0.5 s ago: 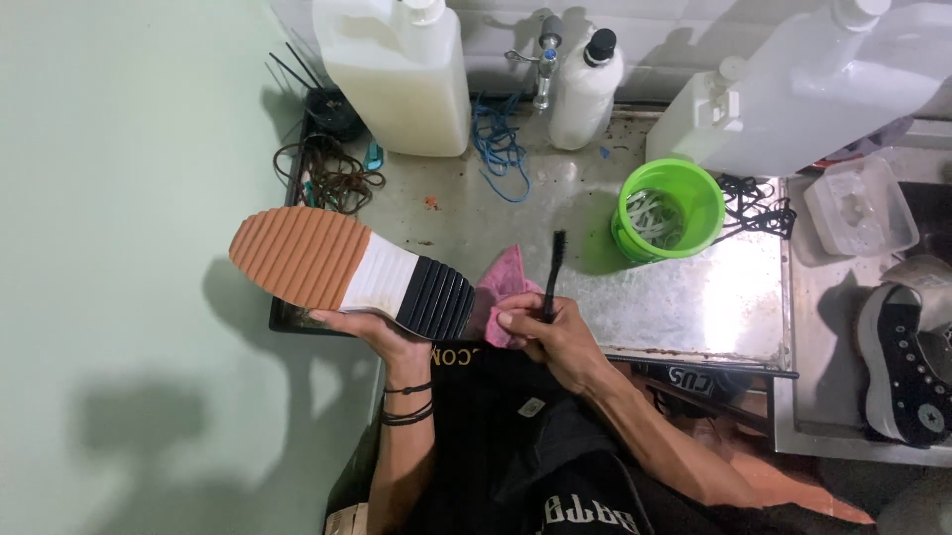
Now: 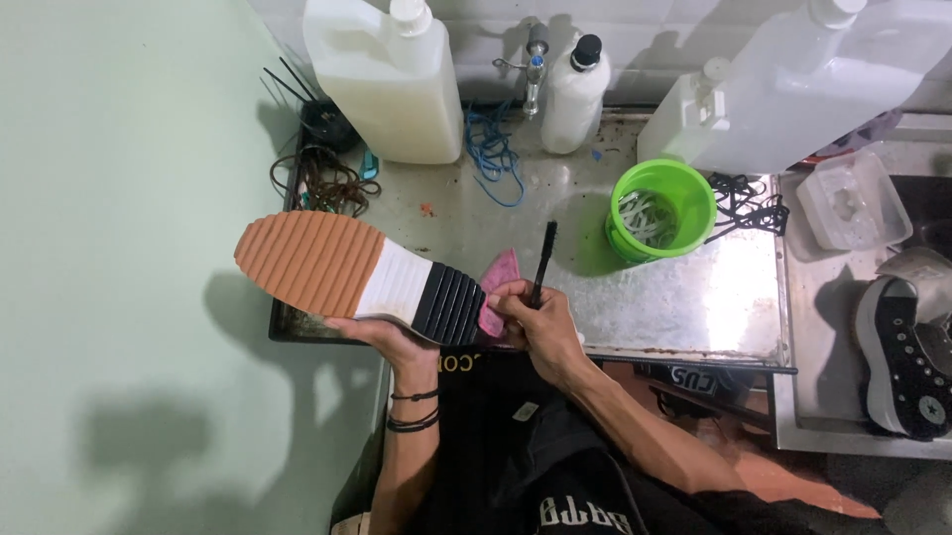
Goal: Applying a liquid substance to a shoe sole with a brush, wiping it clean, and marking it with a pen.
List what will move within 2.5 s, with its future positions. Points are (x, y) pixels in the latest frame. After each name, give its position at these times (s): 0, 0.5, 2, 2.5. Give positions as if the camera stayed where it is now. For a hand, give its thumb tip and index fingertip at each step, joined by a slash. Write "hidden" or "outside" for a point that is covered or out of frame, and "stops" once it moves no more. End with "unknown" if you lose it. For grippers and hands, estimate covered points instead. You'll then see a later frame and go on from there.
thin black brush: (543, 263) (539, 272) (522, 279) (528, 276)
left hand: (316, 297)/(314, 284) (364, 314)/(331, 312) (316, 311)/(292, 310) (343, 323)/(317, 320)
right hand: (485, 300)/(492, 299) (489, 298)/(491, 297) (479, 319)/(484, 317) (484, 322)/(490, 322)

